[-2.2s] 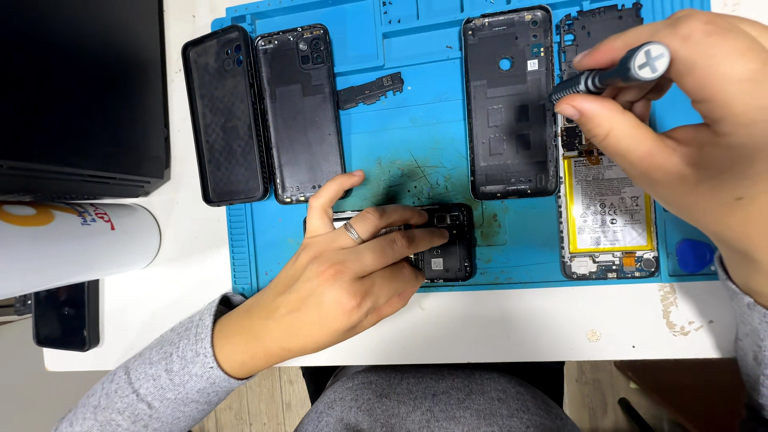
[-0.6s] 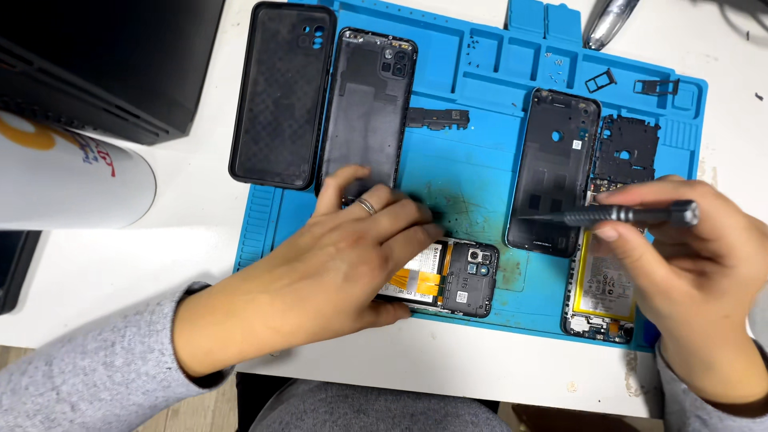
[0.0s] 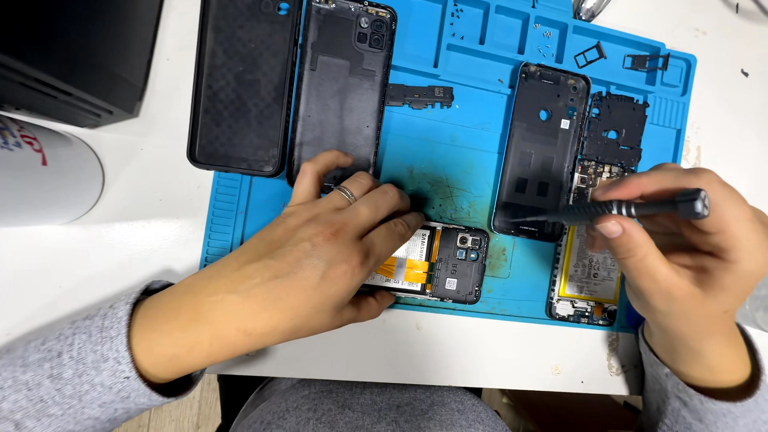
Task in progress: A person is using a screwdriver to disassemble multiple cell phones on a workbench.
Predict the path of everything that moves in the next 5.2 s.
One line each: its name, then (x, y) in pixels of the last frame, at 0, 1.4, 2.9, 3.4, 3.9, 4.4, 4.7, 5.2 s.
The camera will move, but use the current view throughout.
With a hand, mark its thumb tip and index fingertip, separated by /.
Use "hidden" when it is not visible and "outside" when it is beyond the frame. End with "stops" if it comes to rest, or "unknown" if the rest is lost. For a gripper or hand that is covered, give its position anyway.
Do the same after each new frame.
black precision screwdriver: (612, 210) (650, 176) (662, 171) (664, 172) (658, 175) (654, 188) (633, 194) (599, 210)
left hand: (392, 290)/(419, 218) outside/(458, 16) outside/(455, 41) outside/(467, 5) (501, 56)/(503, 51) (494, 229)/(498, 233) (489, 250)/(494, 248) (496, 233)/(496, 244)
right hand: (603, 210)/(615, 195) (636, 181)/(651, 168) (644, 168)/(663, 161) (644, 170)/(667, 162) (637, 173)/(661, 166) (626, 192)/(642, 173) (602, 206)/(618, 176) (569, 221)/(571, 191)

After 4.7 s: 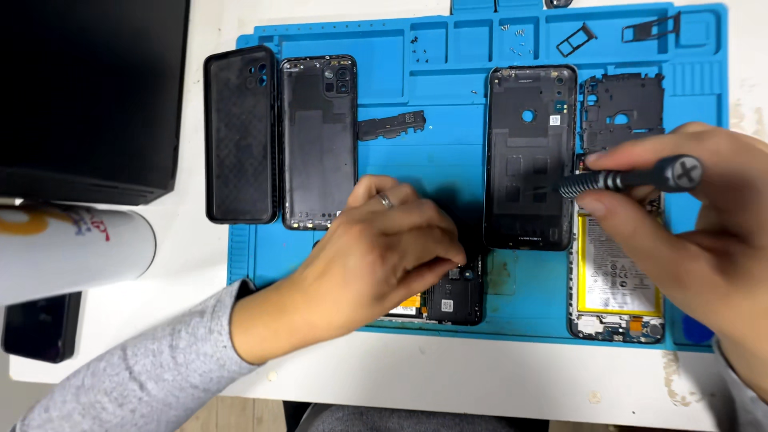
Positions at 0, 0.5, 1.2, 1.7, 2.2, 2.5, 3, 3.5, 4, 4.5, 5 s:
black precision screwdriver: (622, 180) (600, 201) (594, 199) (593, 201) (584, 223) (542, 254) (533, 260) (529, 258) (529, 257) (533, 256) (548, 241)
left hand: (457, 261)/(461, 259) (458, 244)/(466, 255) (468, 256)/(474, 263) (469, 261)/(476, 265) (458, 264)/(463, 259) (453, 265)/(454, 262) (456, 263)/(456, 266) (455, 262)/(455, 269) (448, 263)/(446, 266) (451, 264)/(446, 265) (456, 238)/(440, 264)
right hand: (587, 199)/(600, 163) (562, 219)/(568, 184) (560, 214)/(569, 178) (559, 216)/(569, 179) (558, 241)/(559, 201) (533, 270)/(525, 234) (519, 272)/(514, 249) (517, 273)/(511, 249) (519, 272)/(511, 244) (521, 271)/(514, 245) (532, 255)/(531, 226)

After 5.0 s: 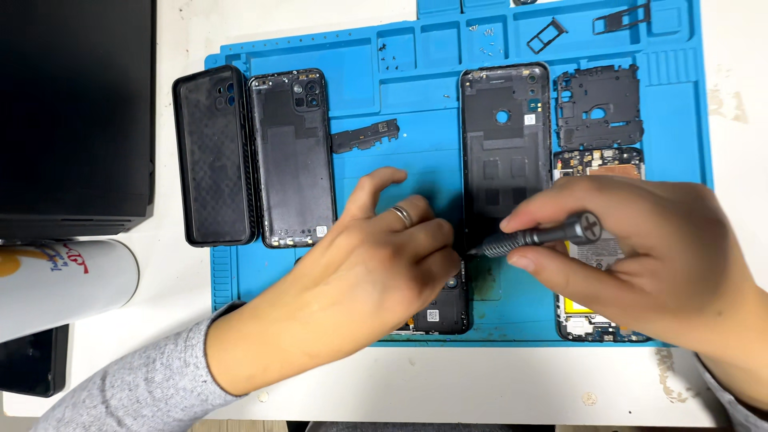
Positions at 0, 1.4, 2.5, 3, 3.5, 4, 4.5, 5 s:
black precision screwdriver: (534, 238) (566, 207) (560, 208) stops
left hand: (439, 242)/(425, 270) (455, 254)/(439, 268) (418, 276)/(429, 271) (431, 273)/(435, 274) (440, 276)/(441, 270) (435, 276)/(432, 280) (416, 260)/(426, 263) (414, 264)/(433, 262)
right hand: (519, 253)/(516, 223) (545, 221)/(550, 192) (545, 222)/(551, 185) (542, 225)/(545, 193) (542, 225)/(544, 192) (539, 224)/(544, 192) (544, 224)/(547, 189) (543, 223)/(546, 186)

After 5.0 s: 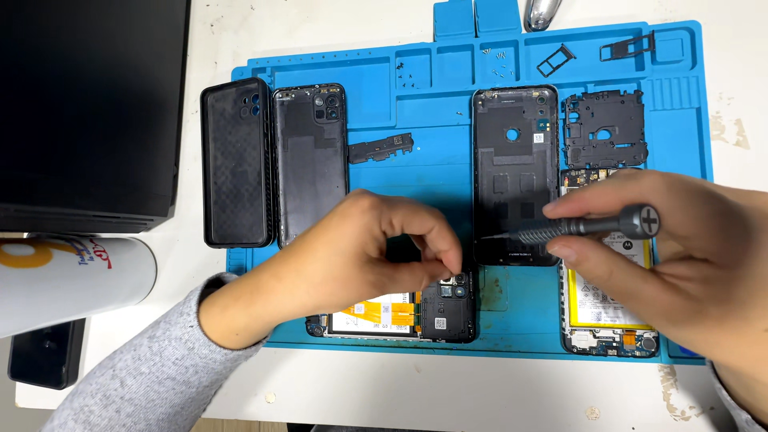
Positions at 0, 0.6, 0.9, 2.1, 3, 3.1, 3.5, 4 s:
black precision screwdriver: (574, 227) (566, 235) (521, 268) (572, 258) stops
left hand: (435, 274)/(453, 273) (450, 267)/(458, 268) (446, 248)/(449, 248) (462, 285)/(449, 288) (461, 274)/(461, 281) (464, 279)/(454, 284) (454, 291)/(456, 281) (452, 268)/(450, 277)
right hand: (560, 239)/(564, 204) (554, 248)/(555, 217) (517, 286)/(508, 254) (563, 273)/(554, 229) (558, 274)/(554, 229) (560, 275)/(555, 228) stops

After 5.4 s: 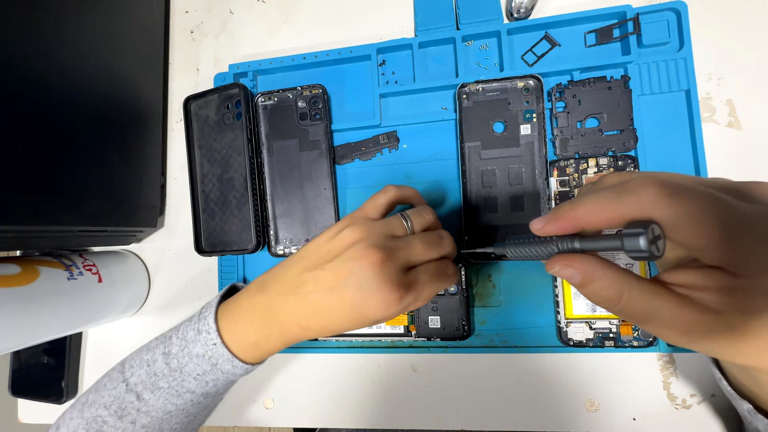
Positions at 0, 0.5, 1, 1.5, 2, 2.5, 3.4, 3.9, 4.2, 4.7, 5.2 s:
black precision screwdriver: (566, 245) (572, 239) (574, 239) (575, 238) (534, 268) (530, 272) (519, 273) (531, 267) (538, 265) (555, 246) (565, 242)
left hand: (454, 263)/(431, 277) (455, 255)/(442, 272) (458, 271)/(442, 274) (454, 275)/(453, 271) (416, 272)/(434, 270) (426, 269)/(438, 278) (425, 280)/(447, 277) (440, 282)/(445, 268) (455, 289)/(450, 278) (445, 275)/(442, 279) (446, 273)/(446, 281)
right hand: (553, 260)/(548, 215) (559, 255)/(552, 214) (562, 257)/(553, 212) (565, 256)/(557, 212) (525, 277)/(516, 249) (522, 284)/(513, 261) (516, 285)/(504, 260) (523, 280)/(510, 255) (526, 277)/(518, 255) (543, 257)/(540, 232) (553, 254)/(551, 226)

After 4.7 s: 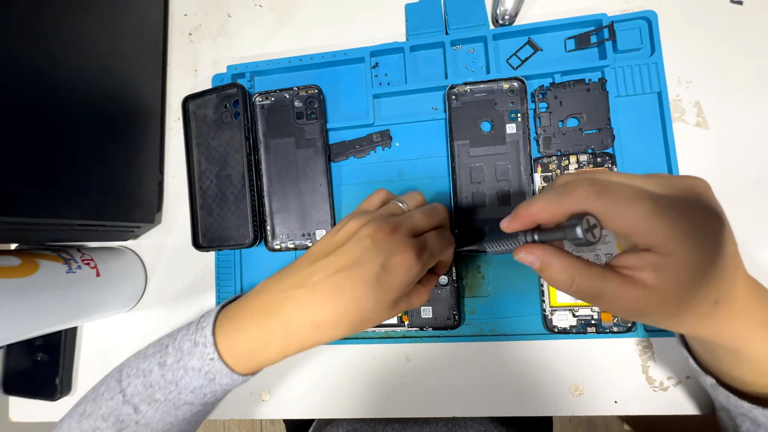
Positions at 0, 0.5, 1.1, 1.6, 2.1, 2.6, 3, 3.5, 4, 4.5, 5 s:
black precision screwdriver: (532, 238) (541, 234) (541, 237) (541, 235) (544, 238) (507, 260) (509, 261) (517, 262) (515, 261) (515, 258) (504, 261)
left hand: (431, 268)/(428, 273) (432, 267)/(431, 274) (445, 268)/(443, 275) (445, 275)/(440, 276) (446, 275)/(440, 281) (378, 312)/(389, 251) (357, 320)/(364, 269) (351, 321)/(360, 265) (350, 327)/(357, 267) (349, 326)/(355, 269) (349, 323)/(349, 269)
right hand: (521, 249)/(518, 225) (530, 245)/(527, 219) (527, 248)/(526, 222) (529, 247)/(527, 220) (529, 251)/(526, 222) (501, 271)/(493, 246) (497, 275)/(499, 246) (508, 273)/(514, 245) (508, 271)/(515, 244) (509, 265)/(516, 243) (493, 274)/(510, 244)

